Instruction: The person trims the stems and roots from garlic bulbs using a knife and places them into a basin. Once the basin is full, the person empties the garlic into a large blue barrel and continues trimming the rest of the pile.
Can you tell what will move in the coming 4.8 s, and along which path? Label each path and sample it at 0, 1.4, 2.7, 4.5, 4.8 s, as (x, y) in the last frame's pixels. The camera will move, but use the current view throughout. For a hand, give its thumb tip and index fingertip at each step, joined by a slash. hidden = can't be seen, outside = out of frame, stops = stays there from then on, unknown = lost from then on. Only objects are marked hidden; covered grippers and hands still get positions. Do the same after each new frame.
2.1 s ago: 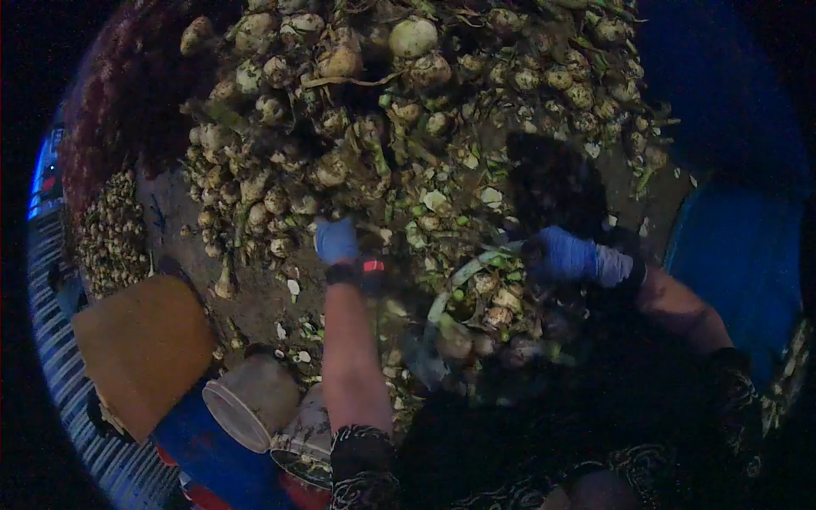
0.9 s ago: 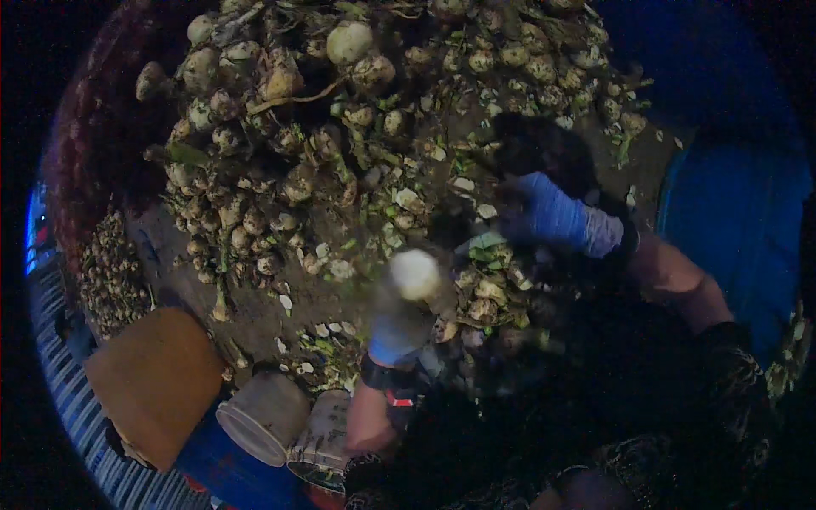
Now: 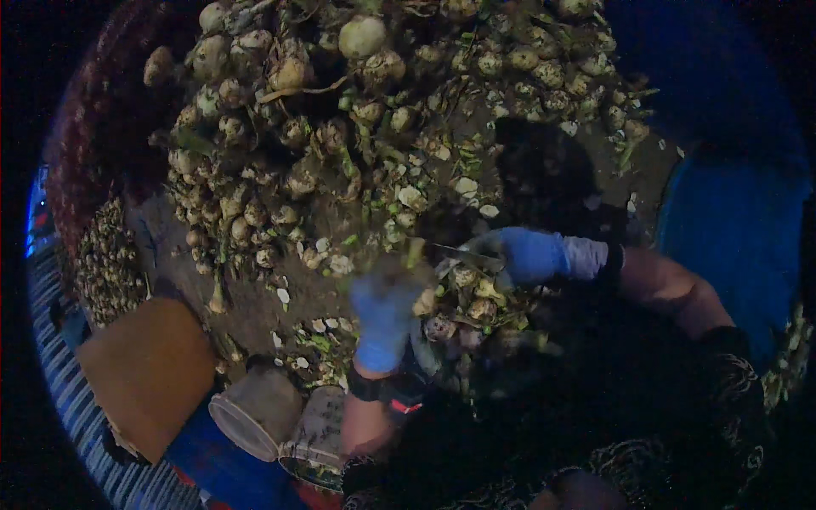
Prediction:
cleaver knife with red handle: (462, 254) (427, 297) (486, 180) hidden (565, 193)
garlic bulb with green stem: hidden (418, 259) (444, 268) hidden hidden
left hand: (429, 275)/(428, 268) (447, 278)/(422, 248) (461, 265)/(466, 262) outside outside/(257, 464)
right hand: (494, 281)/(475, 261) (468, 273)/(476, 250) (490, 216)/(489, 197) (567, 197)/(558, 199) (584, 242)/(576, 244)

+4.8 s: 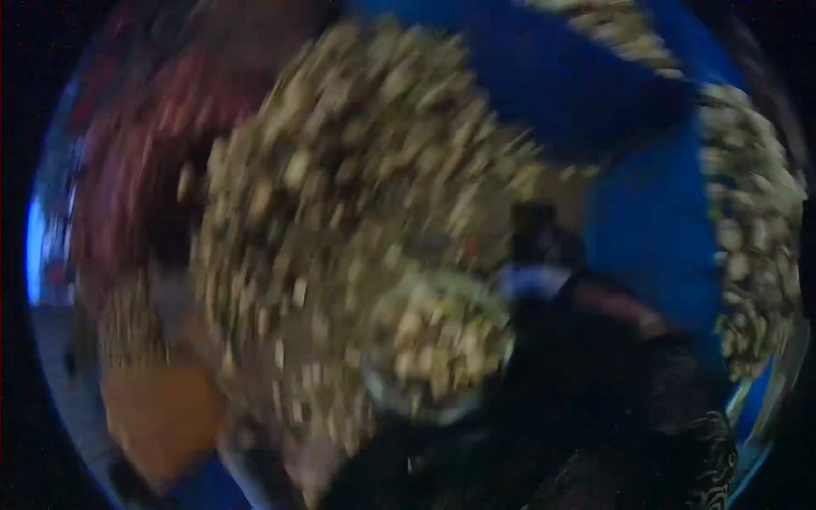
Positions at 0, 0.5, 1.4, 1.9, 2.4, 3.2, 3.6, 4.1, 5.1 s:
cleaver knife with red handle: (456, 251) (456, 251) (456, 251) (456, 251) (456, 251) (456, 251) (456, 251) (434, 253) hidden
pale green plastic basin: (440, 344) (440, 344) hidden outside outside (405, 272) (442, 342) (437, 360) (437, 360)
left hand: (239, 430)/(239, 411) (327, 256)/(315, 240) unknown
right hand: (492, 287)/(489, 291) (475, 303)/(478, 303) (587, 9)/outside outside outside (481, 281)/(479, 281) (483, 344)/(462, 333) (465, 269)/(466, 250) (494, 239)/(499, 223)

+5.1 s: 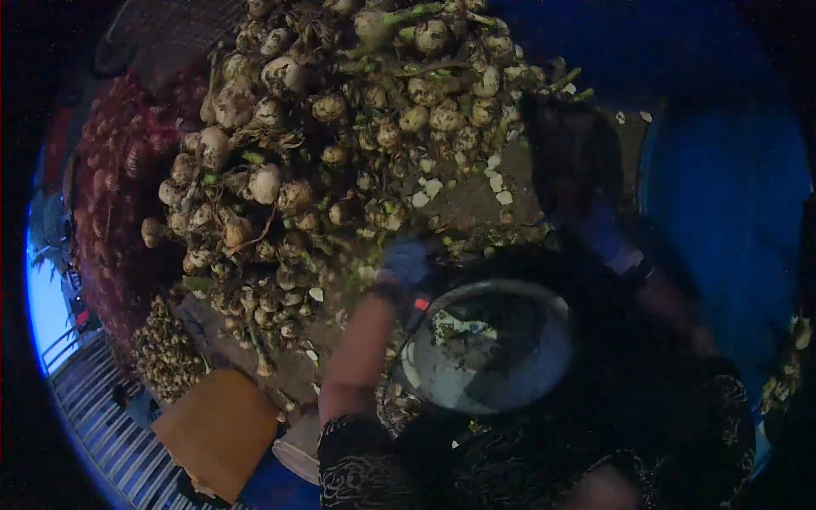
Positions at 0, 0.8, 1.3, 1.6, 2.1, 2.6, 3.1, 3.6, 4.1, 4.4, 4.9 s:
cleaver knife with red handle: hidden (430, 293) (443, 280) (469, 241) (493, 164) (487, 173) (477, 222) (439, 304) (492, 225) (495, 183) (474, 198)
garlic bulb: hidden hidden (420, 227) (420, 227) (420, 227) (420, 227) (379, 256) (429, 265) (471, 309) (422, 235) (444, 277)
left hand: (431, 262)/(435, 244) (287, 267)/(275, 259) (408, 254)/(396, 234) (344, 276)/(322, 263) (388, 267)/(375, 243) (391, 272)/(378, 244) (403, 265)/(378, 235) (435, 279)/(425, 251) (488, 320)/(483, 286) (395, 237)/(432, 212) (456, 260)/(442, 244)
right hand: (545, 216)/(548, 190) (513, 311)/(510, 291) (500, 300)/(495, 279) (508, 268)/(498, 228) (518, 193)/(509, 164) (527, 214)/(525, 206) (516, 250)/(509, 222) (498, 294)/(495, 267) (514, 253)/(519, 241) (529, 246)/(529, 240) (500, 251)/(499, 217)

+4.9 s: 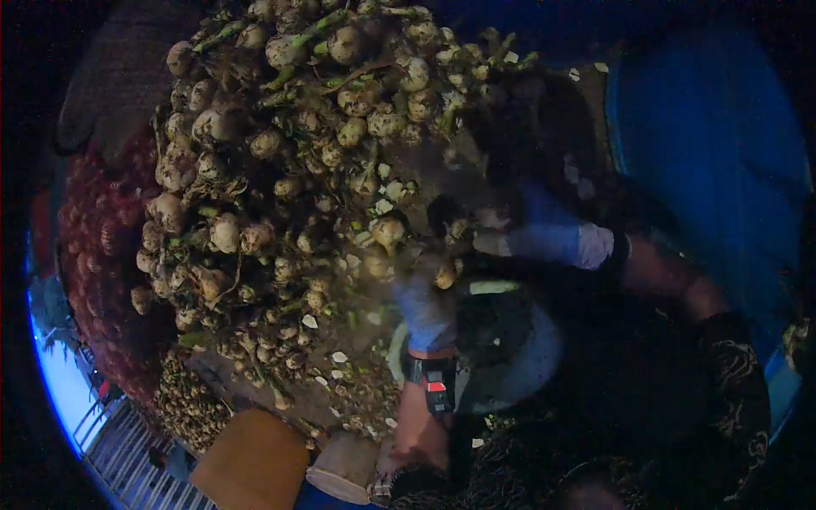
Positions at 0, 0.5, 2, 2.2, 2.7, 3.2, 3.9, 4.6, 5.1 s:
cleaver knife with red handle: (456, 185) (483, 196) (515, 188) (485, 246) (469, 206) (495, 171) (446, 230) (447, 274) (444, 242)
garlic bulb: (388, 231) (412, 216) (434, 271) (385, 233) (417, 252) hidden hidden hidden hidden
garlic bulb: (377, 264) hidden hidden hidden hidden (373, 279) (402, 209) (448, 226) (451, 275)
left hand: (448, 255)/(432, 239) (426, 229)/(401, 217) (380, 278)/(422, 252) (351, 248)/(388, 216) (444, 240)/(446, 229) (407, 286)/(394, 278) (409, 226)/(388, 203) (466, 257)/(447, 224) (481, 314)/(467, 259)
right hand: (493, 237)/(488, 201) (514, 228)/(520, 201) (526, 230)/(531, 217) (533, 260)/(532, 235) (500, 235)/(494, 203) (524, 224)/(519, 187) (507, 242)/(495, 209) (522, 252)/(521, 230) (498, 246)/(496, 234)

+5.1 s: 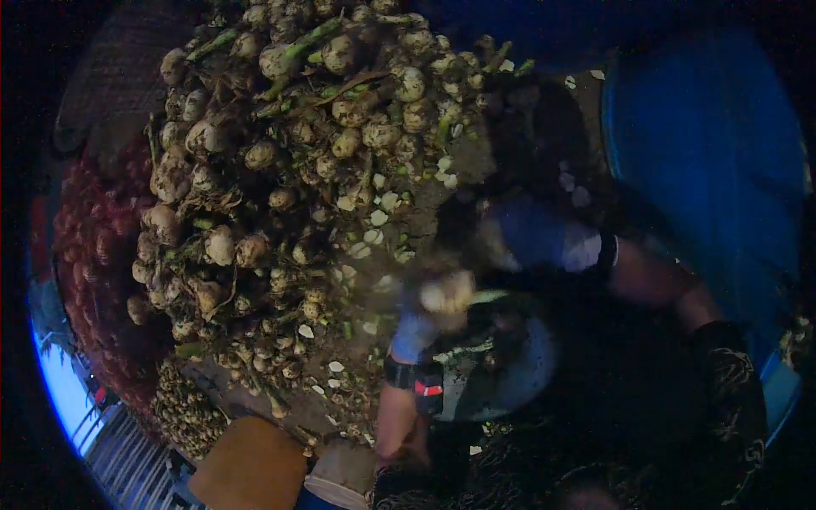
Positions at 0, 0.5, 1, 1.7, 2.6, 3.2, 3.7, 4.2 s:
cleaver knife with red handle: (440, 252) (472, 273) (519, 252) hidden (457, 286) (464, 209) (469, 144) (487, 230)
garlic bulb: (446, 293) (398, 231) (428, 281) hidden hidden hidden hidden hidden
large garlic bulb: hidden hidden hidden hidden (450, 242) (474, 317) (429, 250) (486, 321)
left hand: (478, 328)/(464, 271) (371, 238)/(400, 200) (446, 295)/(453, 258) (521, 197)/(511, 172) (448, 277)/(455, 238) (447, 287)/(470, 265) (405, 259)/(414, 221) (468, 307)/(472, 273)
right hand: (496, 256)/(494, 244) (531, 278)/(520, 253) (550, 248)/(552, 226) (553, 197)/(560, 170) (525, 278)/(523, 242) (543, 222)/(548, 205) (495, 239)/(493, 215) (529, 238)/(531, 225)

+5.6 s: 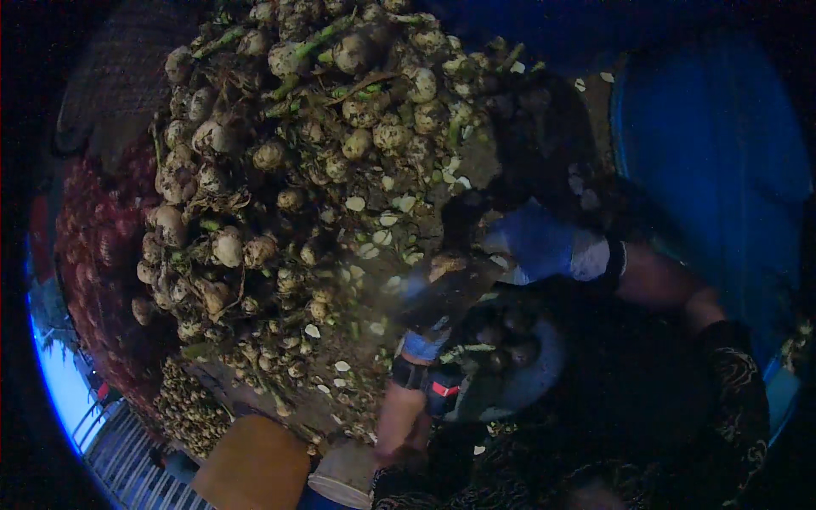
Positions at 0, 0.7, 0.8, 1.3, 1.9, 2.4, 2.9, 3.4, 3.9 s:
cleaver knife with red handle: (446, 296) (465, 181) (451, 169) (460, 266) (456, 232) (440, 214) (455, 216) (429, 287) (447, 320)
small garlic bulb with long stem: (446, 268) (457, 303) (472, 305) (471, 331) (435, 352) (432, 370) (432, 370) hidden hidden
garlic bulb: hidden hidden hidden hidden hidden (301, 275) (416, 222) (424, 247) (441, 268)
left hand: (465, 292)/(463, 272) (455, 287)/(454, 266) (481, 292)/(477, 272) (470, 311)/(473, 300) (426, 338)/(430, 313) (310, 270)/(280, 263) (429, 234)/(402, 218) (434, 258)/(432, 232) (450, 260)/(449, 244)
right hand: (498, 270)/(494, 251) (508, 228)/(496, 194) (511, 223)/(498, 184) (504, 281)/(482, 253) (505, 257)/(496, 220) (490, 261)/(486, 236) (503, 249)/(505, 237) (488, 261)/(495, 243) (507, 293)/(509, 272)

